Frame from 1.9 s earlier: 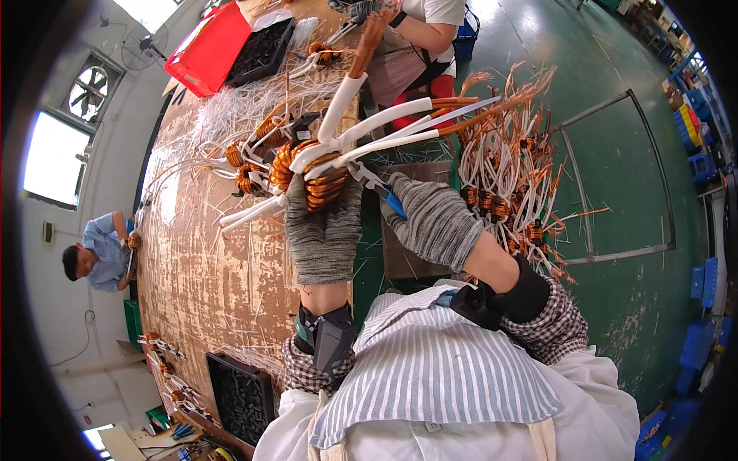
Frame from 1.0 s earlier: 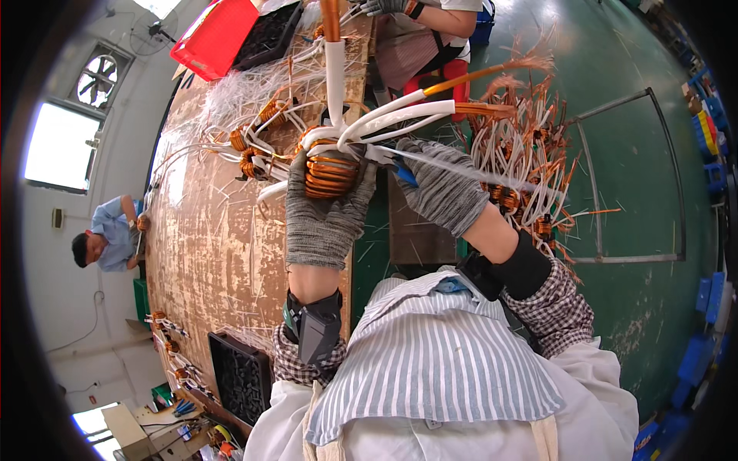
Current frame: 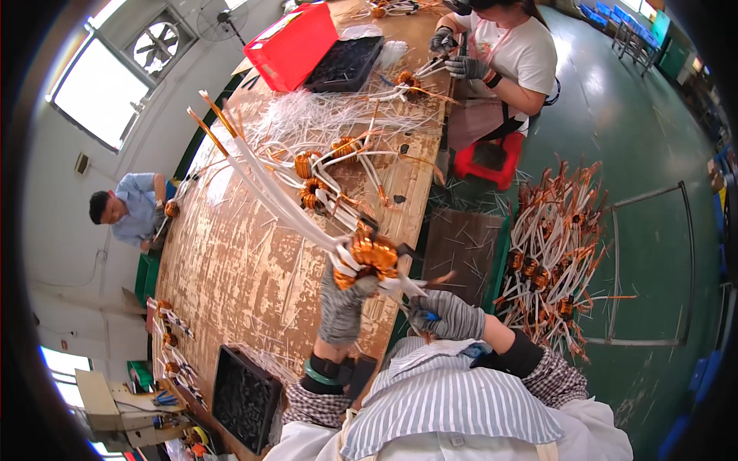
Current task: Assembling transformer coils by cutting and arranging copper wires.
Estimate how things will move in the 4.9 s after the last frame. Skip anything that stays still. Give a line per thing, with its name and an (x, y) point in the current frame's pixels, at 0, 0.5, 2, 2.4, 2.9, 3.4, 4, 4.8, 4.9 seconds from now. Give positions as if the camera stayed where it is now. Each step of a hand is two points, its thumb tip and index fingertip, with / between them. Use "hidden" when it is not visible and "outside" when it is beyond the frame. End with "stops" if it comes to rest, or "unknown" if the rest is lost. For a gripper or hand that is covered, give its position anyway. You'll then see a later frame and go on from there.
blue-handled cutting pliers: (424, 313) (534, 329) (553, 292) (556, 299) (567, 327) (624, 257) (541, 281) (563, 233) (564, 227)
copper coil with white-sleeved leads: (367, 259) (245, 158) hidden hidden (317, 120) stops
copper coil with white-sleeved leads: hidden hidden hidden hidden (546, 310) (543, 308) (490, 323) (477, 329) (476, 329)
left hand: (373, 274)/(354, 241) (238, 153)/(251, 146) (379, 335)/(375, 326) (404, 344)/(402, 337) (511, 319)/(513, 300) (530, 306)/(541, 295) (476, 320)/(488, 286) (469, 324)/(483, 298) (466, 324)/(481, 297)
right hand: (417, 319)/(411, 305) (540, 311)/(533, 312) (560, 279)/(556, 283) (561, 283)/(559, 288) (563, 314)/(559, 317) (636, 234)/(629, 241) (531, 278)/(524, 256) (536, 245)/(518, 227) (551, 224)/(528, 213)

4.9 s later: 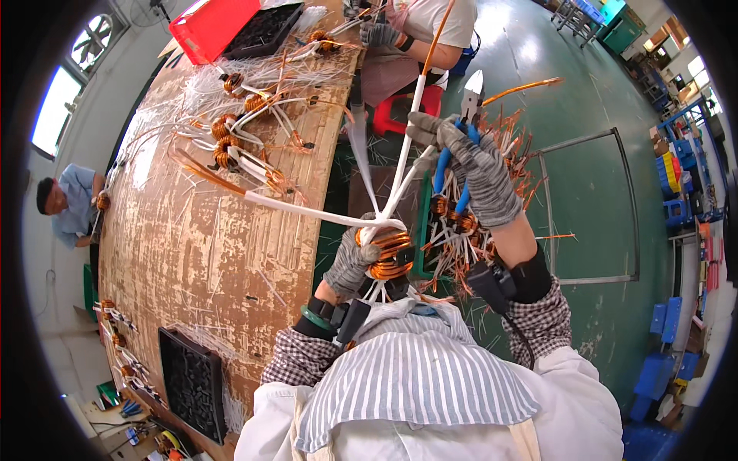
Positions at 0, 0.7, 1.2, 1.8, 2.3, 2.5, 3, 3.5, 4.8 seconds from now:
blue-handled cutting pliers: (465, 130) (433, 219) (442, 226) (441, 229) (440, 226) (460, 224) (481, 223) (458, 199) (364, 177)
copper coil with white-sleeved leads: (387, 252) (372, 248) (378, 238) (383, 238) (383, 233) (378, 226) (232, 201) (221, 221) (281, 171)
left hand: (377, 249)/(395, 226) (389, 255)/(373, 218) (405, 262)/(379, 215) (404, 261)/(383, 218) (407, 255)/(385, 213) (402, 244)/(381, 204) (198, 215)/(226, 173) (202, 236)/(227, 208) (261, 158)/(275, 150)
right hand: (449, 126)/(425, 121) (443, 233)/(447, 200) (450, 237)/(448, 215) (461, 250)/(460, 230) (442, 235)/(446, 217) (451, 228)/(457, 217) (470, 226)/(469, 220) (447, 194)/(452, 187) (376, 173)/(368, 137)

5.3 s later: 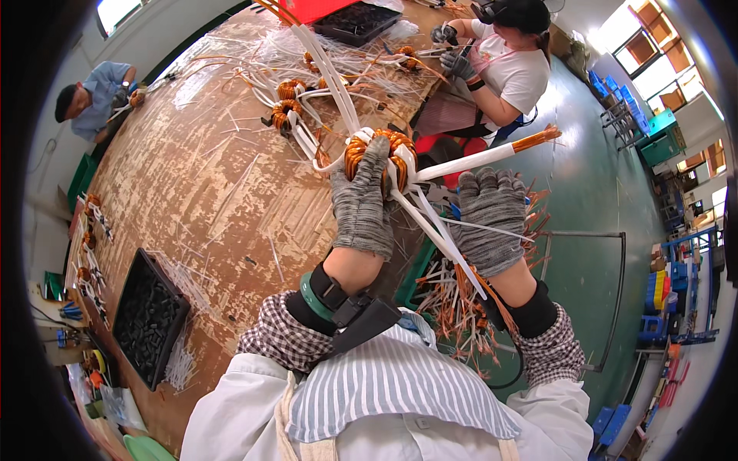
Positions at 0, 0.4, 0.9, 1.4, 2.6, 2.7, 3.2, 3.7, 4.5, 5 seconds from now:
blue-handled cutting pliers: (450, 202) (456, 196) (474, 268) (401, 226) (399, 229) (399, 230) (407, 224) (407, 226) hidden hidden
copper coil with white-sleeved leads: (379, 160) (384, 161) (349, 140) (325, 180) (324, 180) (326, 180) (341, 177) (346, 179) (422, 225) (389, 262)
left hand: (380, 143)/(368, 143) (379, 146)/(373, 144) (314, 140)/(353, 126) (338, 192)/(341, 171) (348, 213)/(337, 189) (326, 205)/(332, 188) (325, 196)/(344, 180) (331, 194)/(350, 180) (419, 253)/(414, 208) (358, 236)/(386, 221)
right hand: (467, 202)/(471, 174) (465, 192)/(468, 182) (464, 272)/(467, 267) (394, 225)/(402, 208) (399, 225)/(406, 206) (400, 229)/(403, 210) (409, 224)/(416, 208) (402, 228)/(408, 211) (451, 271)/(456, 239) (416, 327)/(414, 314)

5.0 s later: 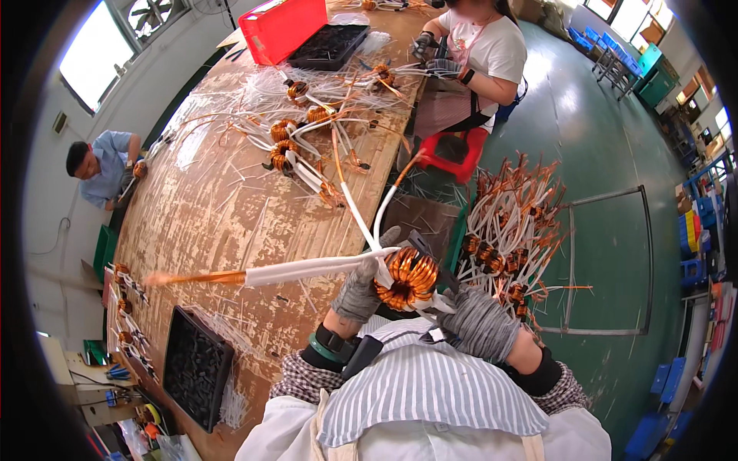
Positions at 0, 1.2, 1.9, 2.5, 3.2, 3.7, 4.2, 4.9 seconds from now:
blue-handled cutting pliers: hidden (550, 316) (510, 277) (516, 266) (506, 274) (490, 203) (507, 267) (518, 286)
copper coil with white-sleeved leads: (406, 278) (278, 117) (291, 111) stops
copper coil with white-sleeved leads: hidden hidden hidden (510, 268) (470, 254) (426, 268) (433, 245) (446, 246)
left hand: (371, 260)/(398, 237) (340, 115)/(351, 115) (260, 222)/(254, 219) (352, 291)/(343, 282) (461, 260)/(461, 248) (406, 280)/(429, 256) (448, 268)/(430, 232) (465, 269)/(440, 229)
right hand: (446, 333)/(443, 321) (573, 307)/(564, 308) (519, 260)/(514, 263) (518, 246)/(515, 249) (494, 246)/(488, 261) (491, 167)/(498, 189) (526, 237)/(514, 241) (524, 275)/(512, 273)

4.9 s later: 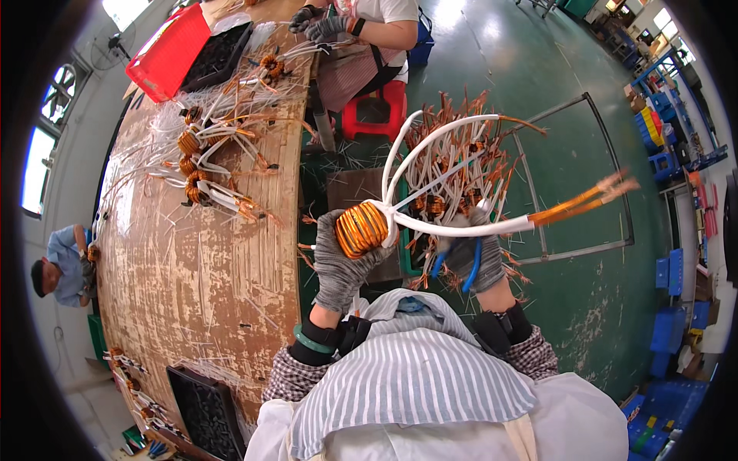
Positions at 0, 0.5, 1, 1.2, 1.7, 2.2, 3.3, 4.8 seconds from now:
blue-handled cutting pliers: (464, 244) (455, 236) (447, 214) (451, 211) (451, 210) (474, 215) (440, 213) (381, 185)
copper coil with white-sleeved leads: (363, 229) (363, 233) (374, 235) (377, 233) (377, 231) (338, 191) (238, 213) (273, 174)
left hand: (392, 247)/(351, 213) (393, 253)/(348, 214) (403, 257)/(357, 213) (406, 258)/(361, 211) (405, 258)/(364, 207) (360, 208)/(324, 177) (211, 218)/(238, 191) (259, 196)/(272, 167)
right hand: (466, 230)/(452, 232) (456, 243)/(459, 223) (454, 222)/(444, 181) (457, 215)/(444, 174) (452, 213)/(441, 179) (462, 218)/(459, 208) (429, 221)/(428, 205) (374, 205)/(380, 180)

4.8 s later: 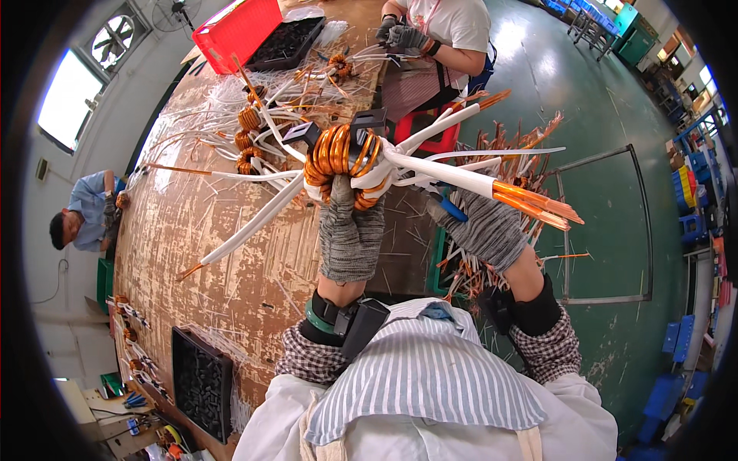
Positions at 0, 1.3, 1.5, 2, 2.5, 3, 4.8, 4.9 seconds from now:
blue-handled cutting pliers: (442, 198) (613, 154) (622, 115) (480, 189) (481, 191) (489, 199) (515, 295) (527, 327)
copper coil with white-sleeved leads: (346, 165) (349, 179) (368, 192) (394, 198) (403, 201) (412, 206) hidden (235, 136)
left hand: (331, 182)/(343, 159) (320, 173)/(357, 163) (342, 184)/(372, 179) (378, 183)/(396, 187) (387, 184)/(404, 188) (401, 188)/(415, 194) (166, 140)/(170, 135) (251, 134)/(221, 133)
right hand: (432, 215)/(440, 193) (607, 152)/(621, 136) (623, 125)/(631, 98) (489, 185)/(479, 144) (494, 188)/(484, 151) (501, 198)/(491, 159) (505, 294)/(511, 293) (525, 316)/(519, 324)

